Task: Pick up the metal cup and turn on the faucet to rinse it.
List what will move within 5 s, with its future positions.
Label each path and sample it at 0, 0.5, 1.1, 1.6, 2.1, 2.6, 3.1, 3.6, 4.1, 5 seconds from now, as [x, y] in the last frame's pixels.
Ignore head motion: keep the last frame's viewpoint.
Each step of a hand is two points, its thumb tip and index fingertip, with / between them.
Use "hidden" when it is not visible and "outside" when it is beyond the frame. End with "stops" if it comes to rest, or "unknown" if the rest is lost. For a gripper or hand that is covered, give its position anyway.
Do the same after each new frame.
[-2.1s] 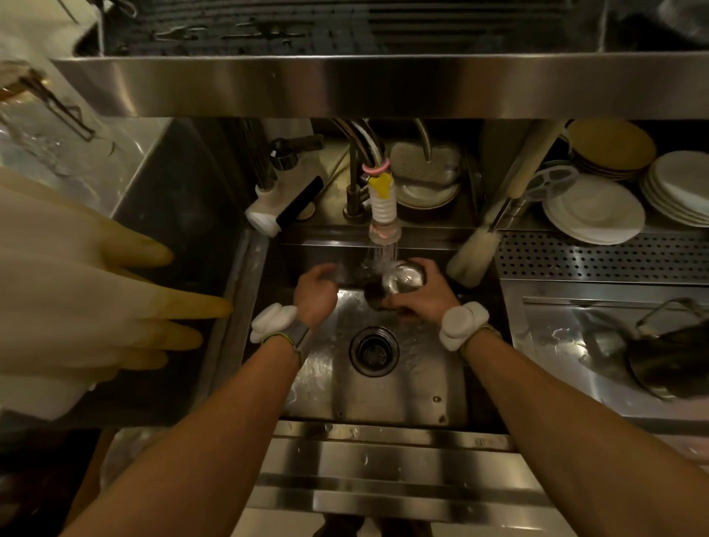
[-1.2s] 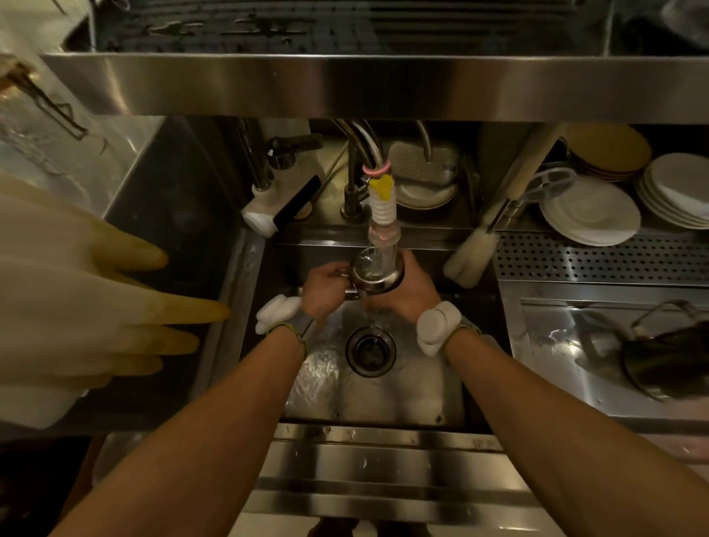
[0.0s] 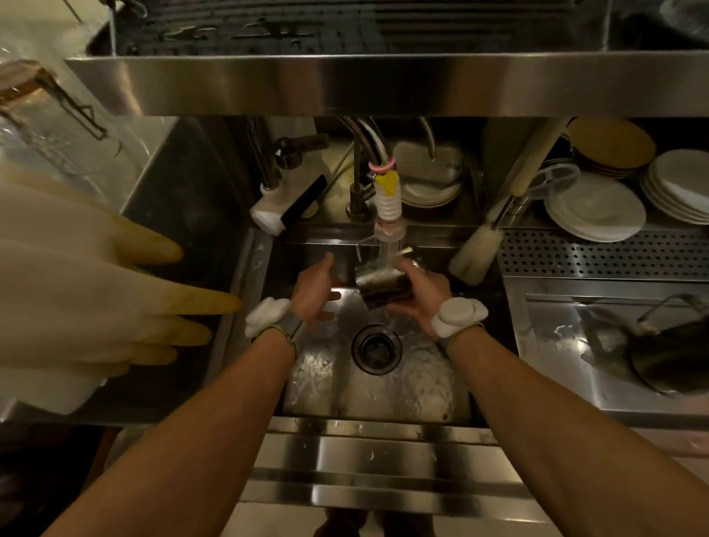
shiny steel cup with handle: [387, 279] [389, 278] [385, 276] [407, 286] [382, 279] [395, 277] [392, 281] [387, 285] [387, 284] [394, 279]
left hand: [329, 252]/[337, 264] [357, 292]/[362, 269] [353, 272]/[362, 280] [375, 279]/[386, 280] [346, 301]/[356, 280] [346, 271]/[353, 285] [366, 296]/[355, 247] [339, 252]/[352, 268] [334, 248]/[356, 273] [329, 252]/[345, 273]
right hand: [386, 259]/[402, 273] [372, 290]/[400, 245] [396, 249]/[386, 265] [413, 242]/[412, 265] [366, 300]/[390, 258] [384, 302]/[411, 253] [369, 289]/[399, 265] [369, 301]/[394, 272] [365, 307]/[401, 269] [371, 299]/[407, 261]

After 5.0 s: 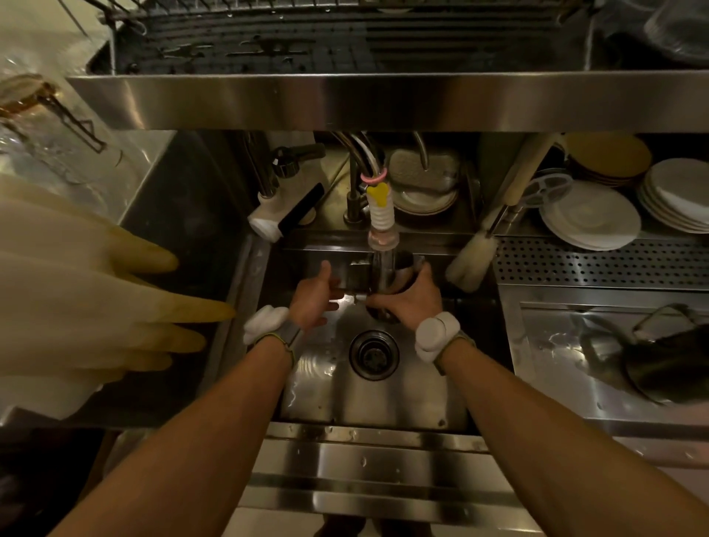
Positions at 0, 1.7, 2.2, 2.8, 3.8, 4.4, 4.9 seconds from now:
shiny steel cup with handle: [390, 286] [398, 302] [400, 305] [389, 317] [382, 294] [380, 295] [387, 319]
left hand: [326, 259]/[342, 279] [325, 166]/[303, 147] [320, 176]/[302, 156] [406, 286]/[397, 304] [342, 293]/[339, 308] [336, 299]/[330, 306] [336, 307]/[330, 316]
right hand: [367, 306]/[403, 268] [389, 312]/[399, 266] [394, 315]/[406, 269] [383, 335]/[383, 277] [404, 298]/[403, 315] [405, 303]/[403, 320] [399, 315]/[399, 330]

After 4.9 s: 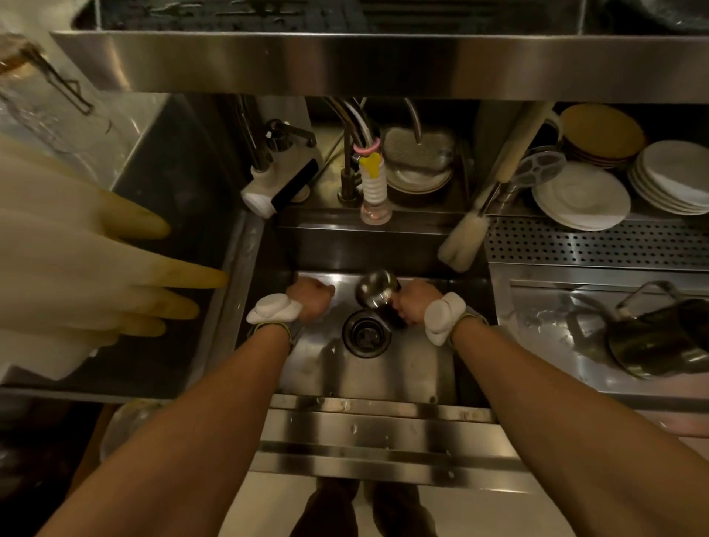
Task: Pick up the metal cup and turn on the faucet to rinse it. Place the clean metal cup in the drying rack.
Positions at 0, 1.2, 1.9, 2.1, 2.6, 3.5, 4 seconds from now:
shiny steel cup with handle: [379, 296] [368, 290] [370, 283] [345, 257] [235, 31] outside outside
left hand: [329, 284]/[323, 294] [354, 280]/[349, 309] [358, 271]/[369, 286] [324, 238]/[344, 269] outside outside outside
right hand: [391, 291]/[390, 306] [373, 280]/[370, 295] [360, 276]/[363, 276] [371, 236]/[363, 224] [126, 27]/outside outside outside

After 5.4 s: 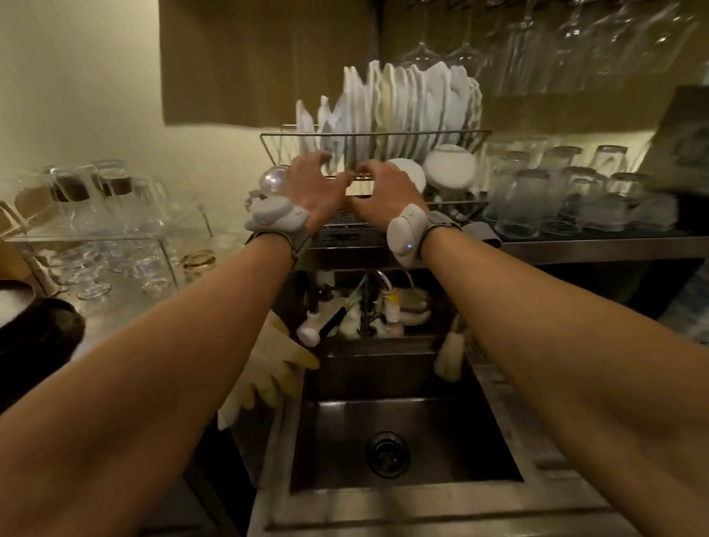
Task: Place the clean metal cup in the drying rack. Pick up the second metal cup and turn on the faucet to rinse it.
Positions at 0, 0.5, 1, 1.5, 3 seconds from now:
dark metal pitcher cup with spout: [615, 403] [615, 403] [636, 394] [610, 395] [410, 389]
left hand: [349, 168]/[330, 153] [546, 285]/[526, 276] [601, 362]/[583, 358] [596, 373]/[582, 373] [413, 390]/[419, 388]
right hand: [339, 197]/[356, 169] [540, 307]/[538, 311] [608, 366]/[602, 358] [600, 409]/[581, 376] [403, 367]/[414, 379]

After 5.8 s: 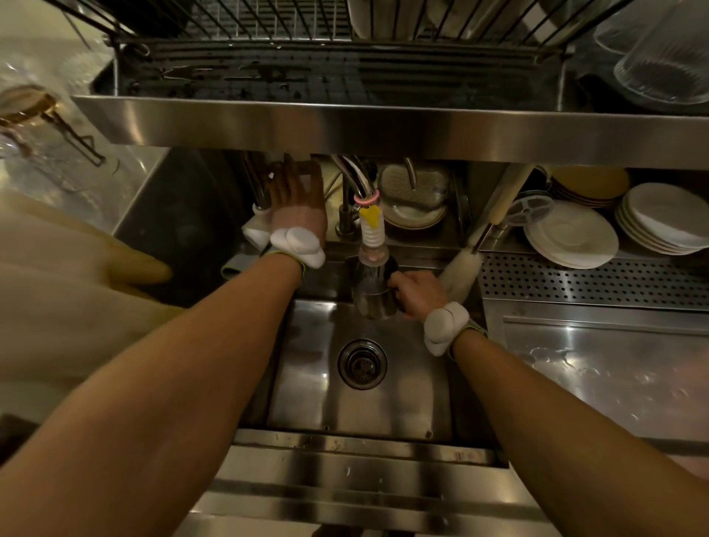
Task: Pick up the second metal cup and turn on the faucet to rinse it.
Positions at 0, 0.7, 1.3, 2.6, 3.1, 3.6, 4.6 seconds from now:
dark metal pitcher cup with spout: [374, 288] [375, 301] [374, 299] [378, 304] [386, 325] [412, 303] [387, 327]
left hand: [310, 208]/[302, 179] [330, 310]/[335, 306] [328, 319]/[329, 318] [340, 312]/[337, 314] [339, 310]/[336, 311] [344, 314]/[339, 312] [331, 322]/[324, 327]
right hand: [386, 275]/[387, 293] [390, 290]/[394, 307] [385, 287]/[392, 308] [388, 289]/[394, 311] [386, 296]/[398, 315] [396, 299]/[416, 300] [384, 296]/[401, 318]

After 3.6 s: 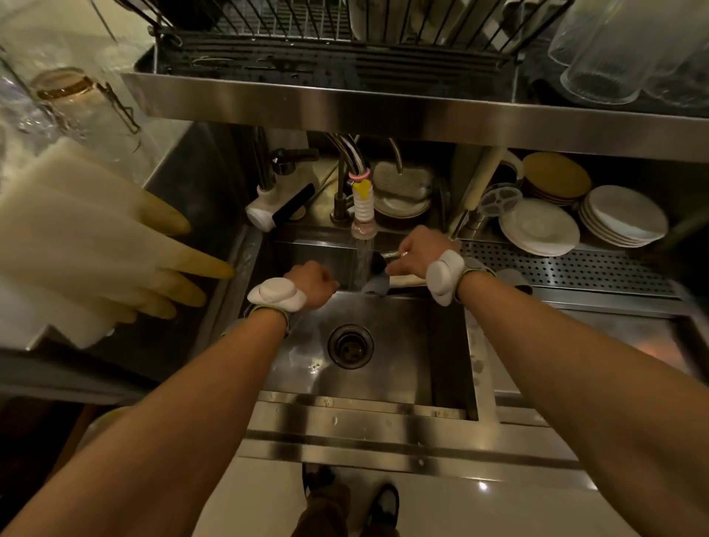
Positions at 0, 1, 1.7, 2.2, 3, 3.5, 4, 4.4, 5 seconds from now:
dark metal pitcher cup with spout: [397, 273] [375, 298] [371, 289] [355, 285] [369, 285] [354, 292] [361, 283] [384, 286] [405, 270]
left hand: [336, 283]/[332, 284] [325, 291]/[318, 297] [326, 284]/[317, 289] [330, 282]/[323, 287] [332, 280]/[325, 285] [326, 276]/[320, 282] [327, 279]/[321, 285] [333, 276]/[325, 281] [338, 273]/[331, 279]
right hand: [383, 269]/[401, 271] [373, 270]/[387, 289] [382, 267]/[385, 289] [370, 265]/[375, 290] [377, 263]/[381, 282] [368, 268]/[372, 289] [368, 269]/[376, 288] [377, 278]/[393, 289] [399, 263]/[406, 255]

